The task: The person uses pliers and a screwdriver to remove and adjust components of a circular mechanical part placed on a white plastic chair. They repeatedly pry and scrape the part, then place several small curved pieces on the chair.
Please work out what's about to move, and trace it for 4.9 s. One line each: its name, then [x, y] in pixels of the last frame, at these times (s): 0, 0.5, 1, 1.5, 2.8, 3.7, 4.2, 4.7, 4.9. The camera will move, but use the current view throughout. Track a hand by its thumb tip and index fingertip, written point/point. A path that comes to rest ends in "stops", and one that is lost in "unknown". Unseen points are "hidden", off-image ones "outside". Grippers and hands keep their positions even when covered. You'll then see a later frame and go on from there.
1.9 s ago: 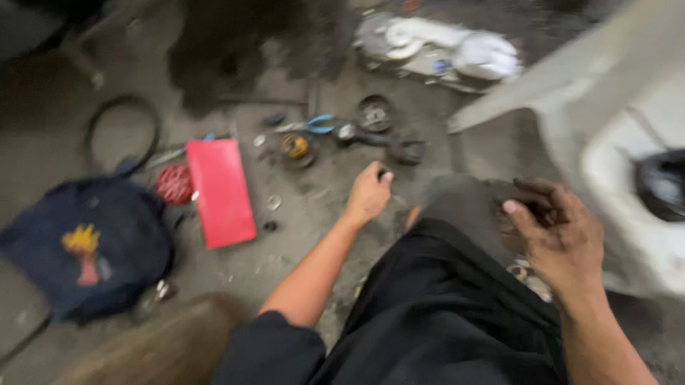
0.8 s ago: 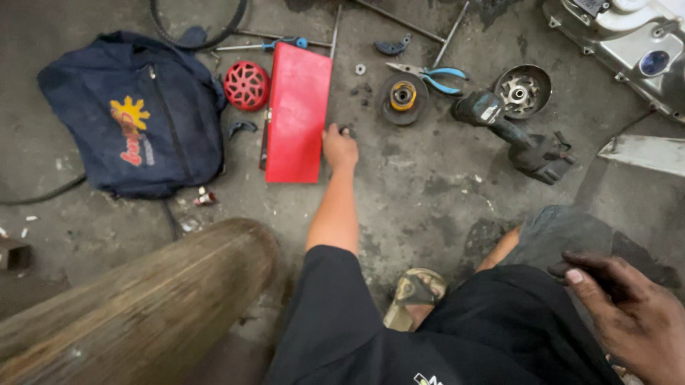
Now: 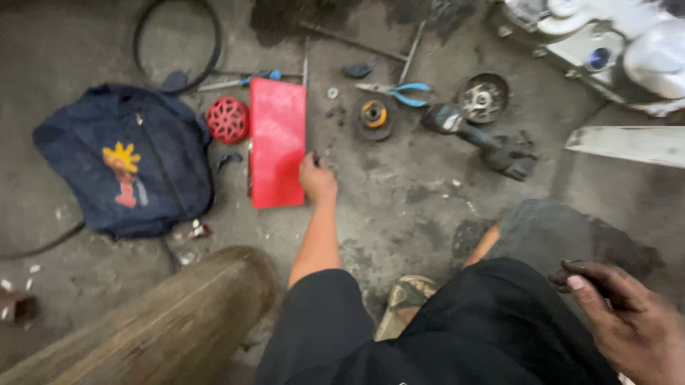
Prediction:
left hand: [320, 148]/[309, 138] [534, 244]/[556, 233] outside outside outside outside outside stops
right hand: [575, 281]/[573, 269] [668, 362]/[678, 344] outside outside outside outside outside outside outside

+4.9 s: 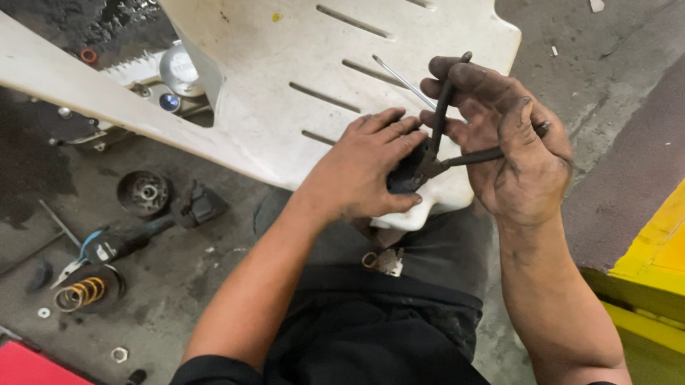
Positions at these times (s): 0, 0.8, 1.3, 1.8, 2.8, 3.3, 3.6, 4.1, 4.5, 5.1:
round black clutch assembly: [407, 168] [407, 170] [408, 170] [407, 169] [407, 171] [392, 148] [393, 148] [385, 150] stops
black snap-ring pliers: [441, 154] [441, 154] [441, 154] [438, 155] [438, 157] [442, 159] [441, 160] [435, 164] [432, 165] [441, 168]
left hand: [415, 203]/[421, 131] [417, 203]/[423, 131] [417, 203]/[423, 132] [418, 204]/[423, 128] [417, 206]/[423, 133] [433, 176]/[432, 154] [439, 164]/[439, 145] [411, 201]/[409, 170] [407, 199]/[407, 169] [407, 204]/[415, 168]
right hand: [524, 112]/[464, 87] [526, 113]/[468, 89] [529, 113]/[468, 90] [513, 116]/[457, 83] [504, 129]/[462, 82] [498, 149]/[457, 99] [542, 173]/[491, 65] [483, 157]/[454, 83] [472, 159]/[448, 88] [493, 175]/[498, 70]

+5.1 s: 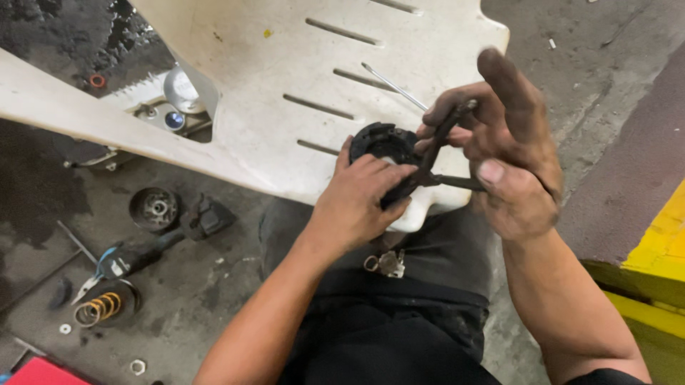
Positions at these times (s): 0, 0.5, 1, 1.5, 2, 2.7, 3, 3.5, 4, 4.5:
black snap-ring pliers: [431, 168] [427, 171] [423, 168] [419, 167] [414, 168] [418, 166] [417, 165] [433, 164] [447, 182] [472, 183]
left hand: [408, 205]/[413, 169] [405, 207]/[414, 167] [406, 206]/[415, 168] [413, 200]/[412, 173] [409, 198]/[415, 172] [407, 205]/[406, 171] [408, 206]/[407, 177] [407, 205]/[409, 170] [409, 203]/[408, 174] [347, 176]/[375, 172]
right hand: [483, 172]/[480, 69] [472, 181]/[457, 96] [468, 170]/[426, 92] [456, 167]/[416, 101] [445, 180]/[390, 128] [442, 160]/[405, 98] [445, 152]/[398, 94] [470, 139]/[459, 86] [508, 178]/[530, 98] [536, 160]/[539, 81]

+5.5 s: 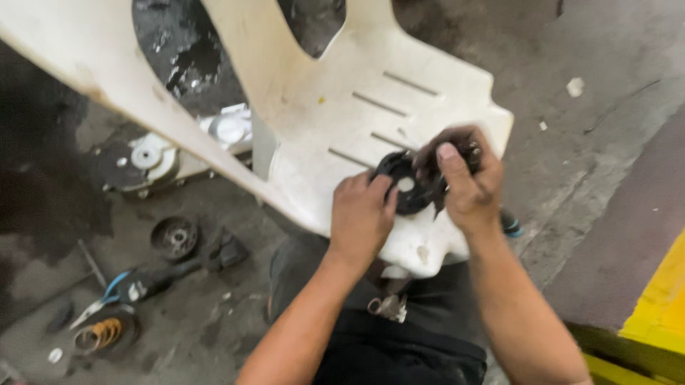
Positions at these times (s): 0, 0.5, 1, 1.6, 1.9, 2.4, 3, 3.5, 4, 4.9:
round black clutch assembly: [406, 183] [410, 208] [441, 240] [442, 244] [442, 245] [442, 245] [442, 245] [442, 245] [440, 249] [432, 249]
black snap-ring pliers: [442, 189] [465, 212] [468, 205] [469, 215] [456, 224] [450, 220] [440, 214] [447, 220] [438, 217] [443, 222]
left hand: [396, 192]/[389, 181] [399, 215]/[396, 205] [415, 253]/[408, 235] [415, 259]/[409, 239] [416, 261]/[412, 239] [415, 263]/[413, 240] [416, 264]/[414, 241] [415, 263]/[415, 242] [412, 267]/[410, 244] [415, 275]/[409, 241]
right hand: [445, 143]/[445, 139] [492, 142]/[470, 155] [492, 137]/[485, 162] [502, 217]/[492, 174] [490, 224]/[478, 183] [483, 220]/[467, 179] [474, 223]/[448, 153] [478, 229]/[461, 173] [466, 225]/[445, 181] [464, 235]/[456, 178]

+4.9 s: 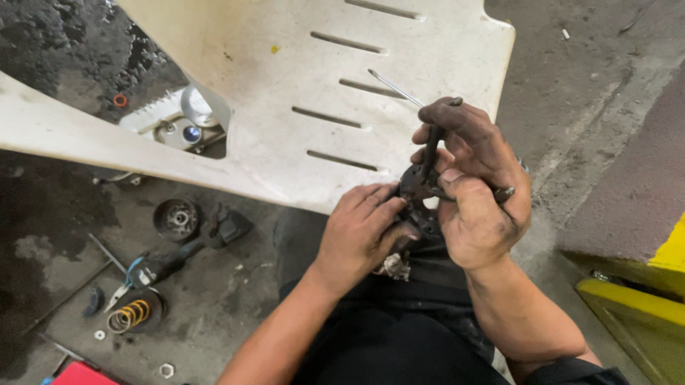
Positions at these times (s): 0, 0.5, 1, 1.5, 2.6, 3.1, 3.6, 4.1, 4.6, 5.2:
round black clutch assembly: [428, 203] [429, 201] [428, 200] [428, 202] [426, 197] [436, 193] [437, 190] [449, 184] [425, 174] [440, 195]
black snap-ring pliers: [430, 175] [423, 174] [423, 174] [420, 174] [444, 181] [512, 78] [437, 66] stops
screwdriver with black and blue handle: [402, 93] [402, 93] [402, 93] [402, 93] [402, 93] [402, 93] [451, 129] [543, 177] [490, 163] [522, 169]
left hand: [412, 232]/[401, 198] [417, 230]/[405, 196] [414, 228]/[407, 195] [418, 229]/[407, 196] [417, 231]/[407, 199] [418, 232]/[401, 198] [419, 225]/[409, 186] [434, 174]/[429, 146] [417, 154]/[408, 141] [443, 173]/[435, 155]
right hand: [455, 187]/[440, 122] [453, 180]/[433, 131] [456, 181]/[434, 127] [449, 192]/[434, 148] [454, 193]/[444, 151] [509, 59]/[496, 35] [440, 141]/[455, 117] [544, 182]/[554, 183] [524, 193]/[491, 149] [538, 195]/[523, 175]

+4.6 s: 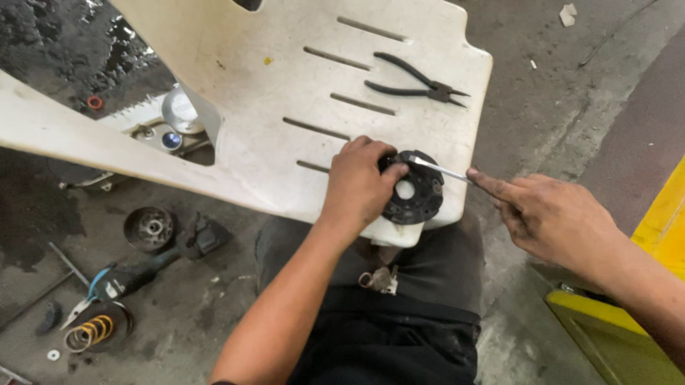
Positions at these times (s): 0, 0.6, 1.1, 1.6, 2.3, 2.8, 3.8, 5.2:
round black clutch assembly: [409, 188] [422, 208] [422, 210] [421, 211] [421, 210] [422, 212] [425, 217] [439, 206]
screwdriver with black and blue handle: [471, 179] [500, 186] [499, 180] [507, 172] [499, 210] [517, 174] [516, 208] [566, 250]
left hand: [401, 168]/[393, 155] [426, 187]/[418, 170] [426, 189]/[420, 176] [422, 189]/[420, 177] [418, 185]/[415, 175] [423, 191]/[418, 176] [421, 194]/[417, 184] [446, 187]/[453, 168]
right hand: [500, 208]/[470, 166] [512, 210]/[498, 191] [516, 204]/[468, 174] [523, 200]/[469, 167] [490, 236]/[457, 179] [514, 196]/[467, 169] [511, 232]/[464, 179] [589, 291]/[589, 241]

